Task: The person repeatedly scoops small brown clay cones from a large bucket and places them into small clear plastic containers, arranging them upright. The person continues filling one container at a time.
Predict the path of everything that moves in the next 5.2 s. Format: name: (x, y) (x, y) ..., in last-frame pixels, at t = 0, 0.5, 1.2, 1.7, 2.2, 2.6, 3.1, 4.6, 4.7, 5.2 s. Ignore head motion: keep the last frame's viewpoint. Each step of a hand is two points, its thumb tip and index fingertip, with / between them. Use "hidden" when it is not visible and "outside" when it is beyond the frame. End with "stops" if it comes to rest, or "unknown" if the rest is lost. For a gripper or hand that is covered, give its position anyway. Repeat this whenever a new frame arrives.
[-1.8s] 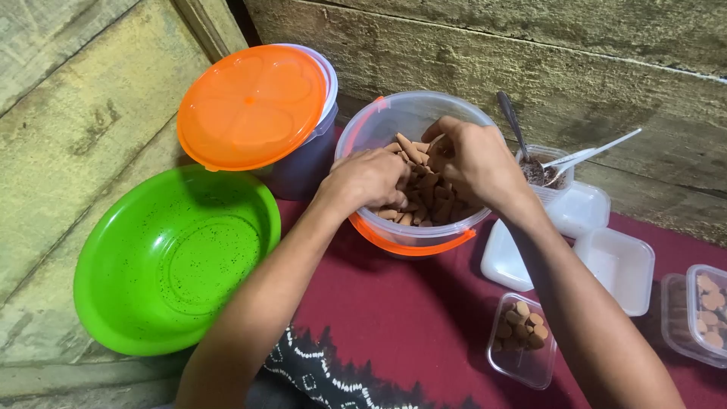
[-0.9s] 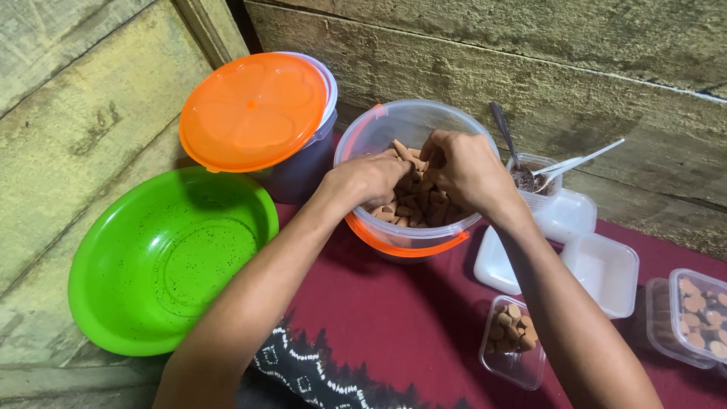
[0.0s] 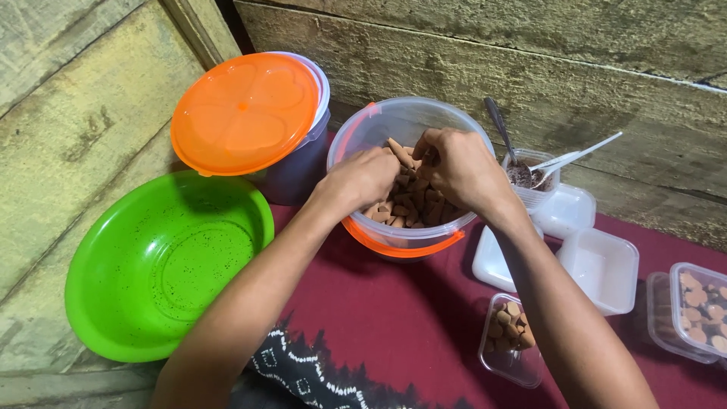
brown clay cone: hidden hidden hidden (409, 133) (509, 319) (533, 340) (523, 339) (522, 336) (521, 334) hidden
brown clay cone: hidden hidden hidden (457, 143) (544, 322) (550, 347) (548, 349) (557, 348) stops
left hand: (376, 194)/(386, 192) (392, 164)/(394, 163) (392, 194)/(396, 188) (403, 145)/(405, 132) (498, 331)/(514, 316) (536, 351)/(540, 340) (527, 348)/(533, 336) (519, 337)/(527, 332) (518, 334)/(536, 326) (532, 353)/(536, 352)
right hand: (424, 170)/(421, 159) (423, 171)/(421, 154) (421, 172)/(424, 152) (449, 151)/(462, 129) (565, 334)/(559, 316) (556, 361)/(549, 341) (549, 362)/(549, 337) (563, 356)/(560, 338) stops

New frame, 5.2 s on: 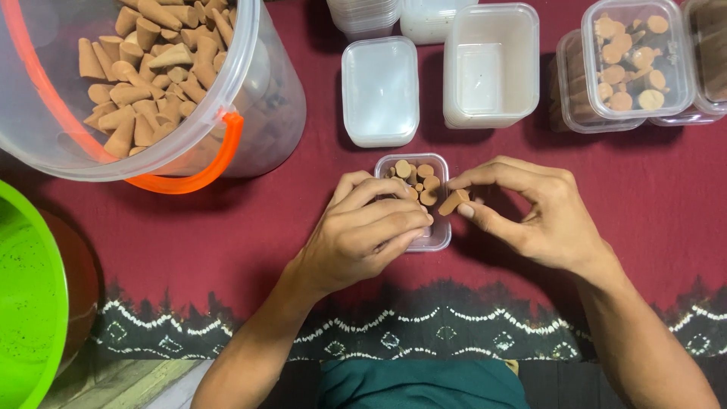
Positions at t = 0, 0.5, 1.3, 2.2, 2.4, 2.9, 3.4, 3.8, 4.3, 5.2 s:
brown clay cone: (453, 202) (455, 201) (451, 202) (444, 214) (441, 218) (433, 217) stops
left hand: (422, 224)/(426, 221) (428, 226)/(429, 224) (419, 219)/(421, 223) (420, 222)/(419, 219) (420, 220)/(418, 219) (399, 200)/(403, 203) (395, 201)/(402, 201) (397, 247)/(392, 244) (419, 306)/(402, 243) (422, 309)/(400, 239)
right hand: (461, 206)/(452, 184) (465, 204)/(456, 183) (463, 205)/(452, 185) (446, 226)/(444, 202) (440, 233)/(440, 205) (434, 229)/(441, 206) (433, 230)/(439, 204) (424, 261)/(431, 237) (411, 268)/(427, 243) (412, 269)/(418, 250)

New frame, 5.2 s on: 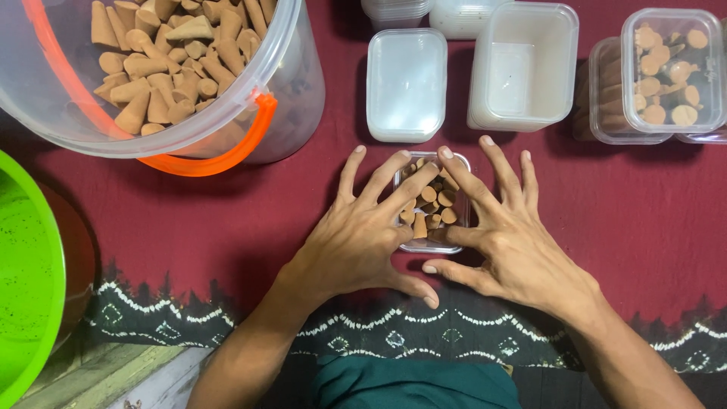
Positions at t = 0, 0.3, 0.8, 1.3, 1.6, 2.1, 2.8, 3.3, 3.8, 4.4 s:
brown clay cone: (449, 216) (449, 216) (446, 198) stops
left hand: (440, 312)/(416, 239) (433, 305)/(421, 237) (438, 293)/(418, 224) (407, 223)/(406, 225) (398, 209)/(403, 212) (404, 217)/(411, 219) (413, 232)/(412, 230) (408, 230)/(419, 221) (421, 214)/(413, 221) (424, 216)/(419, 218)
right hand: (428, 270)/(433, 250) (436, 271)/(429, 240) (437, 260)/(437, 221) (425, 231)/(445, 208) (421, 236)/(429, 214) (419, 231)/(421, 210) (421, 229)/(419, 208) (437, 226)/(437, 208) (430, 230)/(447, 218) (432, 231)/(448, 220)

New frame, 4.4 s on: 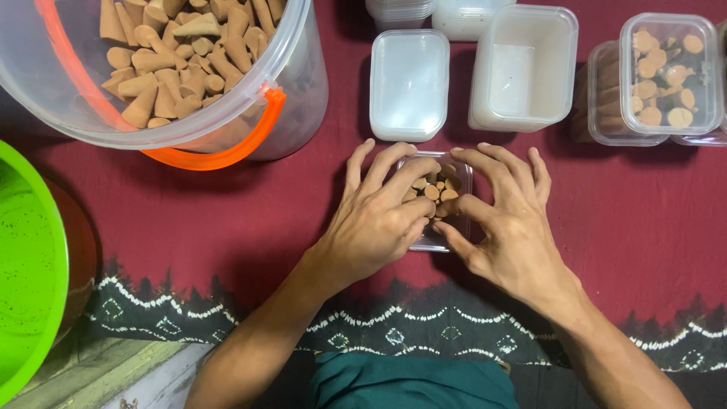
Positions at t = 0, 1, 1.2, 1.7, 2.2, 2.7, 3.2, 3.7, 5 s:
left hand: (427, 212)/(422, 214) (420, 214)/(424, 211) (420, 213)/(424, 216) (409, 196)/(420, 185) (389, 184)/(416, 162) (397, 189)/(408, 176) (13, 192)/(13, 126) (184, 91)/(183, 71) (88, 4)/outside
right hand: (435, 228)/(451, 217) (436, 224)/(449, 217) (434, 225)/(447, 215) (449, 223)/(449, 211) (472, 193)/(470, 174) (471, 202)/(465, 183) (440, 170)/(431, 139) (216, 32)/(228, 20) (205, 72)/(203, 58)

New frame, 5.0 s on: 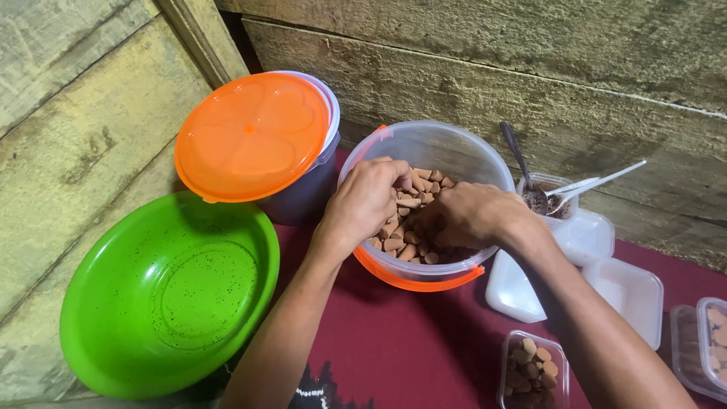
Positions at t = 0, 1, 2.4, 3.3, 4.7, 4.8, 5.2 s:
left hand: (391, 189)/(404, 190) (394, 196)/(408, 196) (384, 226)/(403, 207) (407, 205)/(397, 190) (401, 208)/(398, 211) (399, 208)/(398, 215) (402, 212)/(405, 205)
right hand: (436, 239)/(427, 227) (442, 196)/(427, 184) (448, 202)/(439, 190) (458, 198)/(458, 200) (466, 189)/(461, 189) (471, 188)/(464, 192) (451, 191)/(455, 186)

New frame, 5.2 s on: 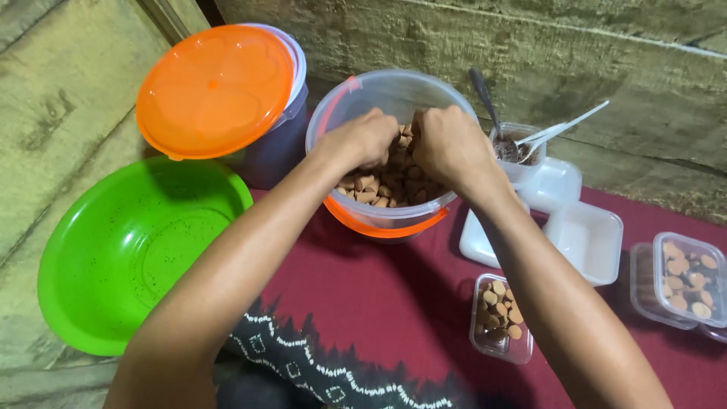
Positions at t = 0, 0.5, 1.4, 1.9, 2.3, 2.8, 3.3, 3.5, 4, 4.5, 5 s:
light tan clay cone: hidden hidden (516, 285) (518, 314) (508, 324) (496, 318) (502, 320) (499, 322) (490, 328) stops
brown clay cone: hidden hidden (526, 284) (540, 325) (527, 332) (526, 331) (525, 331) (524, 331) (520, 331) (507, 338) (500, 338)
left hand: (376, 168)/(378, 161) (382, 145)/(379, 143) (510, 284)/(517, 283) (513, 322)/(536, 300) (508, 332)/(513, 323) (512, 330)/(501, 318) (503, 325)/(511, 314) (501, 329)/(513, 319) (497, 337)/(491, 329) (496, 338)/(493, 333) (492, 326)/(490, 328)
right hand: (420, 141)/(425, 137) (412, 151)/(426, 148) (523, 279)/(517, 270) (549, 330)/(543, 316) (535, 338)/(529, 328) (531, 338)/(527, 328) (531, 339)/(529, 327) (530, 338)/(528, 326) (523, 338)/(520, 330) (507, 347)/(505, 334) (502, 344)/(501, 328)

